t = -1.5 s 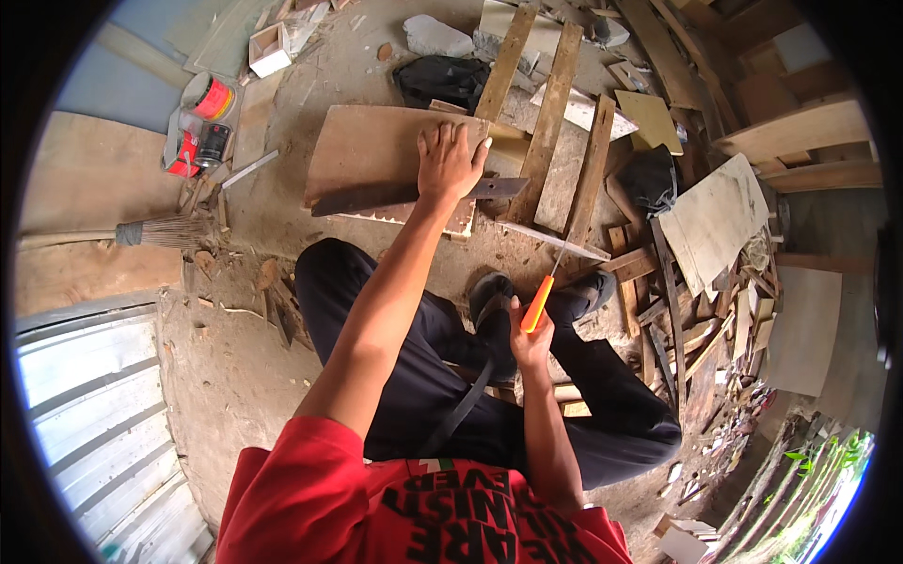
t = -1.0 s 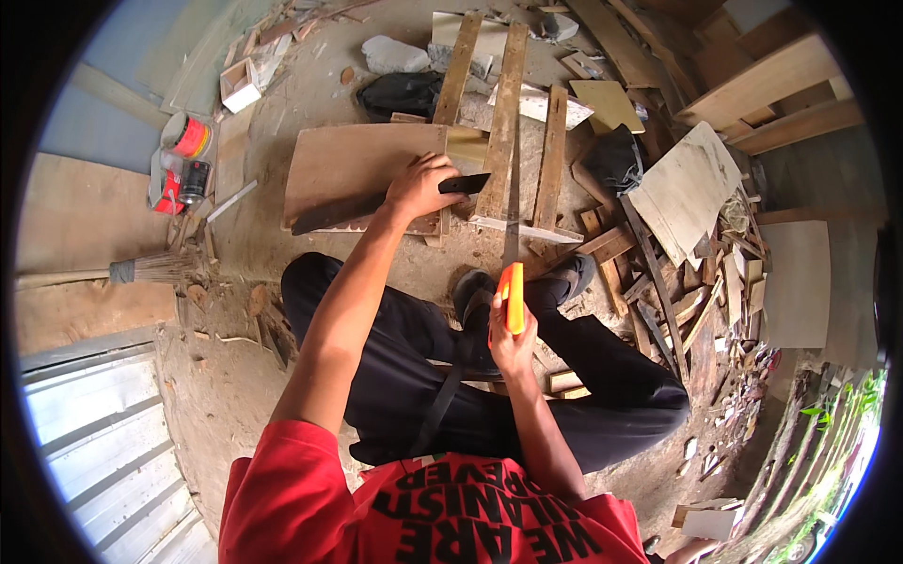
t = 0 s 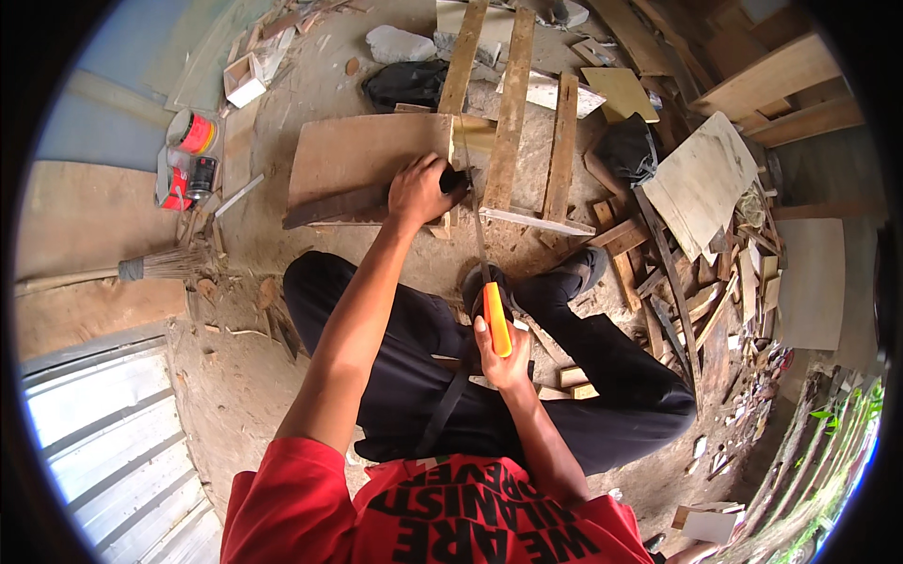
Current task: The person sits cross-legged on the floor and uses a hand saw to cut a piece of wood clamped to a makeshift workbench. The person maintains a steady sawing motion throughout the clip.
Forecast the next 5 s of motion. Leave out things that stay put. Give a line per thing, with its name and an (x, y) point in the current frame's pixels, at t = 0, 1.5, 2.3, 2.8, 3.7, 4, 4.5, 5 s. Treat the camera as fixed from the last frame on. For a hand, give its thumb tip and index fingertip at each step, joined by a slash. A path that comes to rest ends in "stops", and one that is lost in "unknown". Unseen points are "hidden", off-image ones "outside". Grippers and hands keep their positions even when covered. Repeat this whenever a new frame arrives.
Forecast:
hand saw with orange handle: (485, 268) (497, 290) (489, 205) (488, 217) (495, 281) (482, 187) (485, 214) (490, 244)
left hand: (462, 185)/(444, 169) (448, 168)/(438, 168) stops
right hand: (475, 319)/(487, 337) (495, 354)/(503, 364) (489, 269)/(487, 274) (496, 282)/(490, 286) (504, 353)/(503, 354) (482, 243)/(485, 263) (488, 271)/(489, 288) (496, 300)/(491, 305)

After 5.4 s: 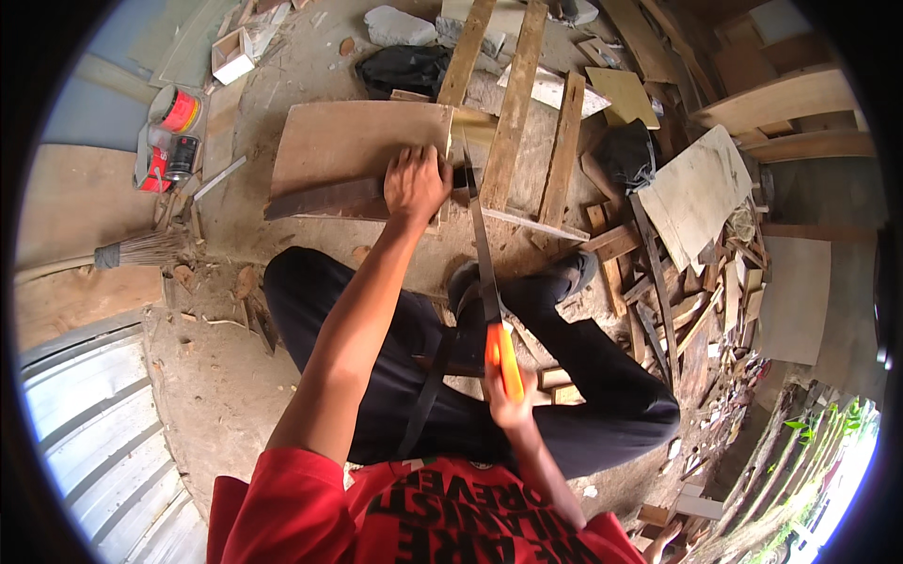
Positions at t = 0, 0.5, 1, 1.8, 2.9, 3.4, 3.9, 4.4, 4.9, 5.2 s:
hand saw with orange handle: (488, 282) (483, 245) (482, 220) (490, 289) (488, 289) (492, 283) (485, 253) (486, 206) (484, 184) (497, 295)
right hand: (489, 359)/(489, 357) (485, 317)/(486, 317) (482, 291)/(484, 300) (493, 361)/(493, 365) (488, 368)/(490, 368) (493, 356)/(489, 356) (491, 323)/(489, 327) (498, 271)/(490, 277) (483, 245)/(479, 251) (502, 372)/(503, 380)

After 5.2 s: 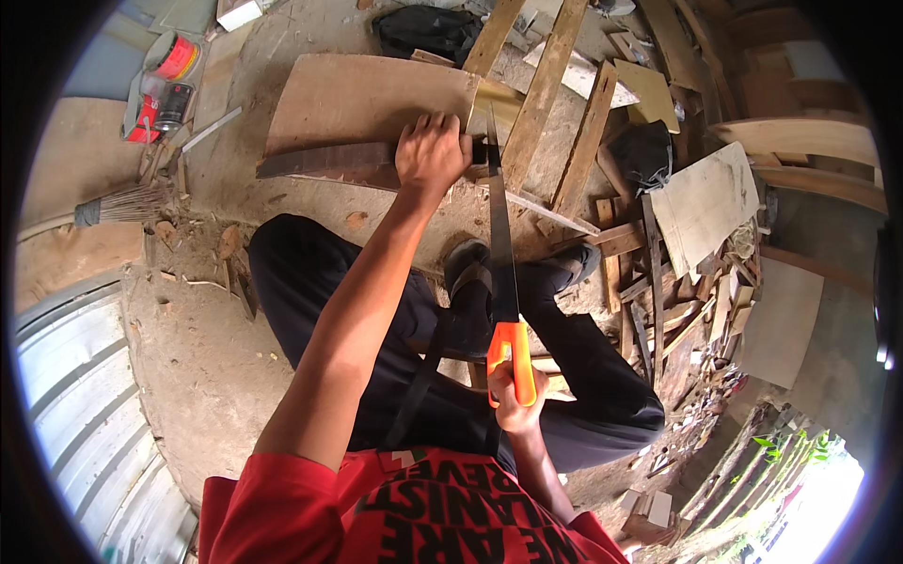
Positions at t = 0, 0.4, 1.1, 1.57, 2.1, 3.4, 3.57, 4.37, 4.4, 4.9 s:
hand saw with orange handle: (504, 282) (498, 220) (509, 160) (498, 183) (513, 168) (492, 250) (496, 273) (505, 158) (503, 155) (505, 197)
left hand: (457, 132)/(448, 130) (454, 131)/(446, 128) (462, 131)/(449, 119) (457, 105)/(443, 90) (456, 111)/(447, 95) (465, 122)/(454, 121) (466, 116)/(455, 116) (467, 119)/(455, 117) (466, 120)/(454, 118) (470, 114)/(459, 112)
right hand: (502, 364)/(501, 372) (488, 296)/(489, 303) (498, 217)/(501, 215) (473, 230)/(479, 257) (495, 238)/(494, 258) (481, 323)/(485, 333) (489, 355)/(490, 362) (491, 247)/(487, 261) (489, 237)/(486, 252) (497, 274)/(492, 285)

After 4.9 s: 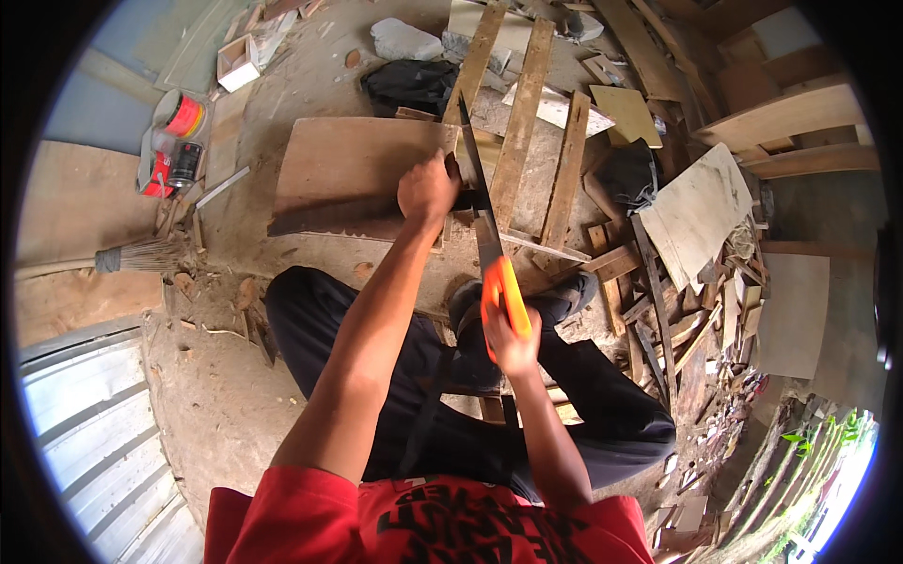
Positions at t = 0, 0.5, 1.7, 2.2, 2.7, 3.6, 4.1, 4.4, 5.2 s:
hand saw with orange handle: (488, 240) (492, 298) (491, 294) (490, 324) (485, 303) (481, 217) (486, 277) (489, 288) (484, 204)
right hand: (488, 312)/(486, 322) (496, 368)/(492, 373) (494, 365)/(492, 365) (490, 400)/(487, 392) (482, 376)/(483, 374) (472, 281)/(475, 293) (486, 346)/(489, 357) (484, 368)/(489, 374) (487, 259)/(492, 258)

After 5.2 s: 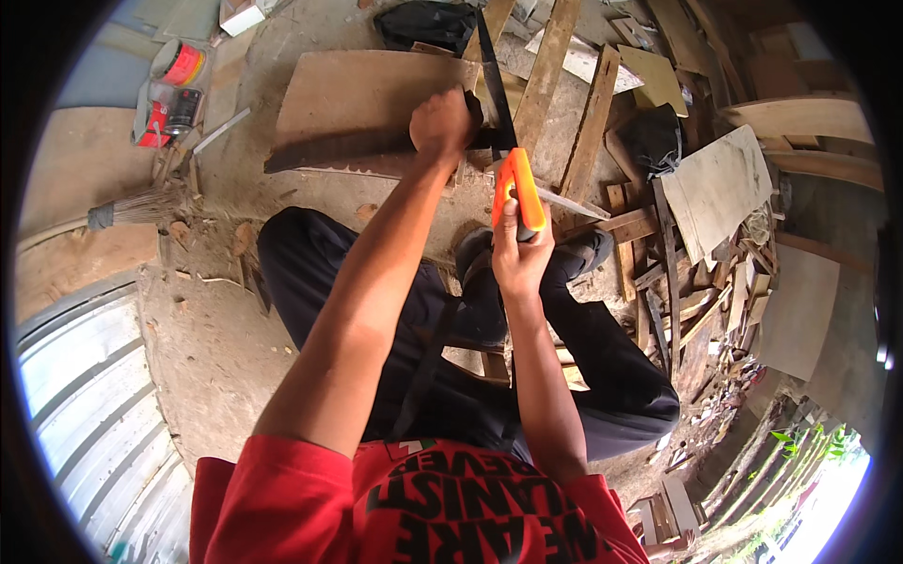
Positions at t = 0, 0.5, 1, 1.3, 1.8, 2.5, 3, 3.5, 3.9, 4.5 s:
hand saw with orange handle: (508, 145) (508, 213) (508, 256) (500, 163) (508, 150) (497, 195) (501, 219) (502, 153) (504, 291) (507, 281)
right hand: (507, 204)/(512, 204) (513, 290)/(509, 290) (505, 334)/(504, 327) (493, 246)/(493, 238) (497, 224)/(495, 229) (482, 274)/(485, 276) (495, 291)/(495, 299) (493, 231)/(492, 239) (497, 373)/(498, 370) (503, 362)/(504, 355)

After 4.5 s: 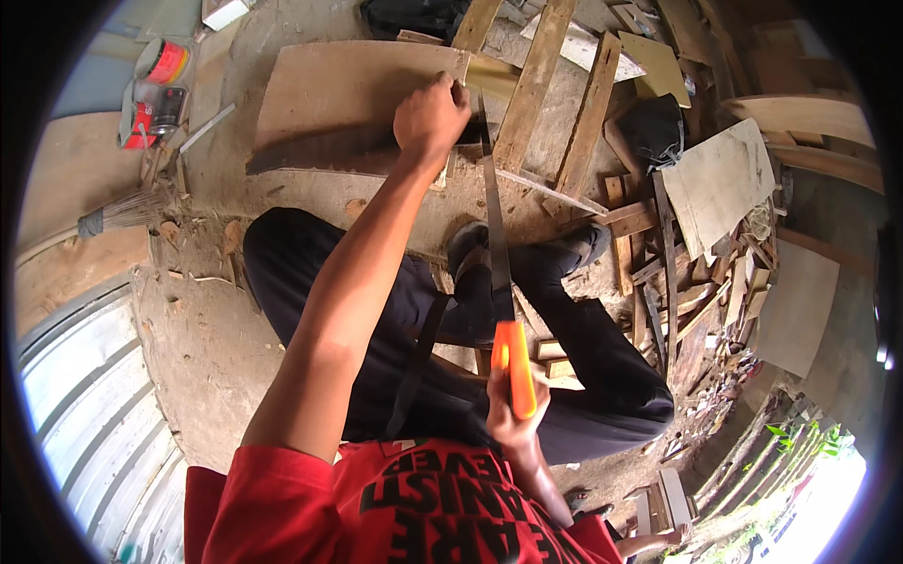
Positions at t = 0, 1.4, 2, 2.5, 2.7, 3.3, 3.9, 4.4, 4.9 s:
hand saw with orange handle: (501, 282) (503, 197) (505, 198) (510, 245) (499, 212) (502, 209) (502, 224) (503, 216) (525, 250)
long dark wood strip: (367, 138) (374, 152) (376, 157) (367, 160) (368, 162) (367, 163) (368, 156) stops
left hand: (463, 92)/(450, 96) (465, 130)/(454, 134) (468, 133)/(457, 139) (466, 128)/(453, 133) (460, 126)/(445, 132) (463, 130)/(444, 134) (464, 123)/(451, 117) (457, 151)/(471, 124) (472, 145)/(476, 127)
right hand: (496, 367)/(496, 359) (494, 280)/(492, 292) (499, 293)/(496, 302) (507, 327)/(505, 338) (486, 292)/(490, 299) (494, 281)/(493, 283) (493, 295)/(494, 304) (496, 275)/(493, 276) (503, 301)/(505, 306)

